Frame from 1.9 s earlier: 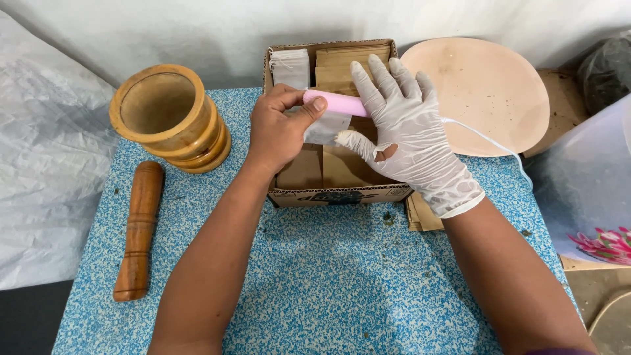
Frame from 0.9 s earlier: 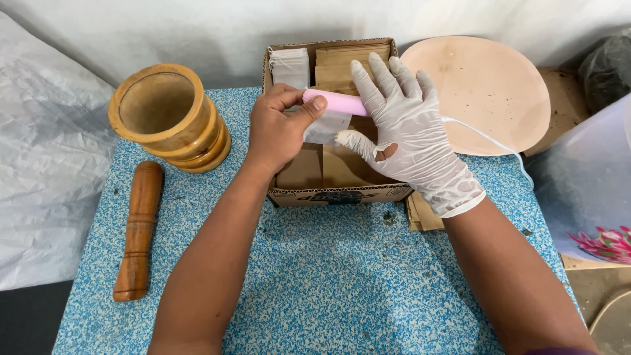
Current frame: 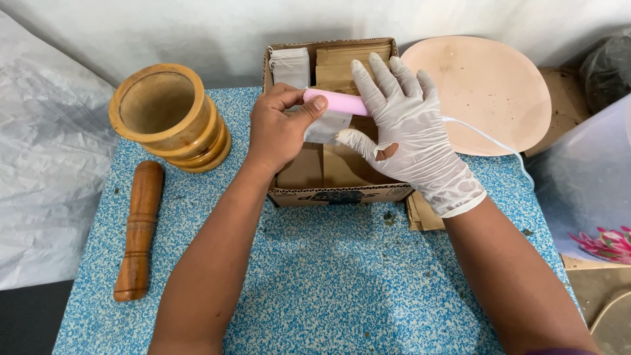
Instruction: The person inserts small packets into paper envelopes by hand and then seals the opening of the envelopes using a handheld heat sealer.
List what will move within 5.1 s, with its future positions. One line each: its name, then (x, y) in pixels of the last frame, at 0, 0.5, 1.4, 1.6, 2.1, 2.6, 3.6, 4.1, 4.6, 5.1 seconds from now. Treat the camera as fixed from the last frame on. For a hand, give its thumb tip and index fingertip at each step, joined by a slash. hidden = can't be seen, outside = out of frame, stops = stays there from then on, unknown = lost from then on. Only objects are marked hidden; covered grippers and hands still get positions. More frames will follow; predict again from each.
pink handheld heat sealer: (357, 105) (376, 107) (386, 104) (379, 104) (404, 106) (520, 141) (532, 191) (548, 194) (525, 202) (525, 202)
small white tea bag: (328, 126) (346, 135) (343, 167) stops
brown paper envelope: (430, 212) (430, 212) (430, 212) (430, 212) (430, 212) (430, 212) (430, 212) (572, 197) outside (328, 85)
left hand: (323, 99)/(321, 99) (337, 114)/(334, 111) (323, 102)/(325, 74) (313, 94)/(319, 66) (327, 92)/(339, 56) (454, 130)/(479, 91) (448, 212)/(468, 160) (472, 160)/(480, 153) (475, 87)/(472, 61) (315, 114)/(280, 46)
right hand: (339, 138)/(357, 67) (375, 110)/(372, 95) (374, 122)/(379, 80) (386, 128)/(377, 77) (398, 130)/(400, 74) (502, 168)/(522, 118) (495, 213)/(511, 178) (473, 210)/(489, 170) (498, 158)/(518, 107) (359, 57)/(387, 3)

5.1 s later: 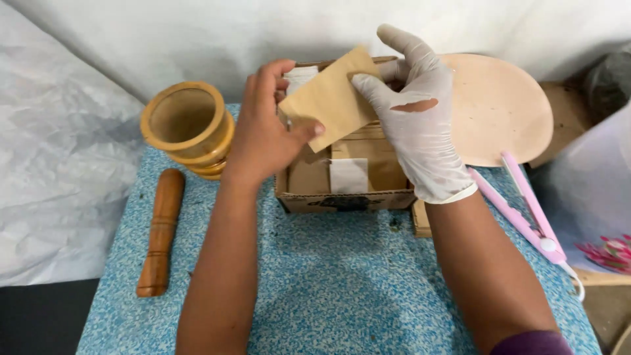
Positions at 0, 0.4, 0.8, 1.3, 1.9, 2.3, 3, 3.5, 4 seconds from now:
brown paper envelope: (330, 100) (327, 90) (305, 94) (302, 101) (330, 113) (319, 110) (321, 107) (330, 114) (328, 115)
left hand: (321, 126)/(291, 68) (350, 129)/(301, 66) (331, 101)/(309, 88) (293, 87)/(260, 89) (349, 161)/(331, 75) (346, 144)/(310, 74) (346, 140)/(309, 70) (354, 150)/(322, 79) (347, 151)/(324, 78)
right hand: (360, 76)/(384, 31) (339, 94)/(360, 49) (335, 114)/(345, 76) (326, 113)/(323, 99) (339, 107)/(349, 64) (341, 119)/(337, 77) (342, 109)/(347, 82) (346, 112)/(349, 85) (344, 115)/(351, 79)

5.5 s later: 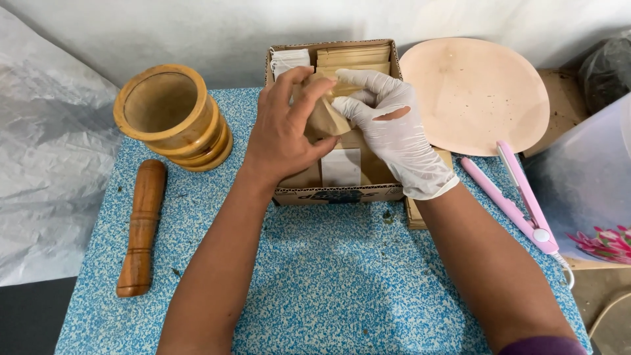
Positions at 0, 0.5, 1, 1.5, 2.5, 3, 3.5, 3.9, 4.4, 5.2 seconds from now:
left hand: (338, 136)/(333, 82) (338, 140)/(327, 84) (342, 140)/(328, 83) (339, 138)/(331, 77) (340, 135)/(329, 78) (340, 139)/(333, 79) (342, 140)/(333, 79) (335, 135)/(333, 84) (333, 135)/(330, 74) (326, 131)/(323, 64)
right hand: (336, 101)/(336, 77) (340, 96)/(343, 71) (340, 98)/(339, 71) (338, 101)/(338, 70) (342, 92)/(344, 63) (339, 97)/(341, 64) (341, 98)/(342, 66) (346, 93)/(348, 61) (337, 98)/(342, 69) (334, 115)/(322, 59)

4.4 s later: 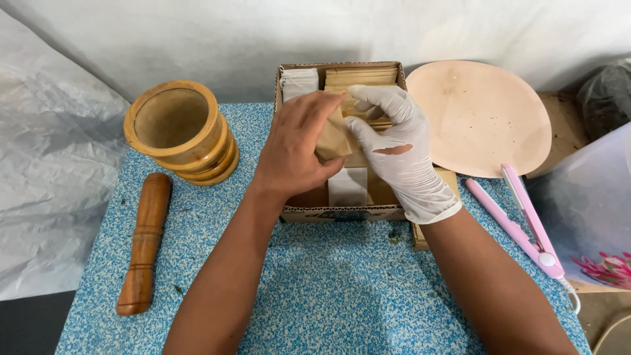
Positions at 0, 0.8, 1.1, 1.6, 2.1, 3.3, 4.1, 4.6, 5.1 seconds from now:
small white tea bag: (348, 187) (348, 187) (348, 187) (348, 187) (348, 187) (348, 187) (348, 187) (349, 179) (366, 140)
brown paper envelope: (332, 136) (328, 131) (332, 123) (337, 120) (336, 122) (336, 126) (333, 131) stops
left hand: (343, 156)/(344, 97) (337, 151)/(337, 87) (336, 154)/(324, 75) (342, 156)/(323, 86) (343, 153)/(323, 87) (341, 163)/(327, 87) (354, 166)/(329, 99) stops
right hand: (348, 119)/(355, 92) (346, 136)/(338, 83) (343, 129)/(356, 72) (334, 137)/(359, 65) (342, 128)/(357, 65) (357, 118)/(379, 50) (357, 164)/(361, 83) (368, 159)/(359, 106) (370, 122)/(369, 118)

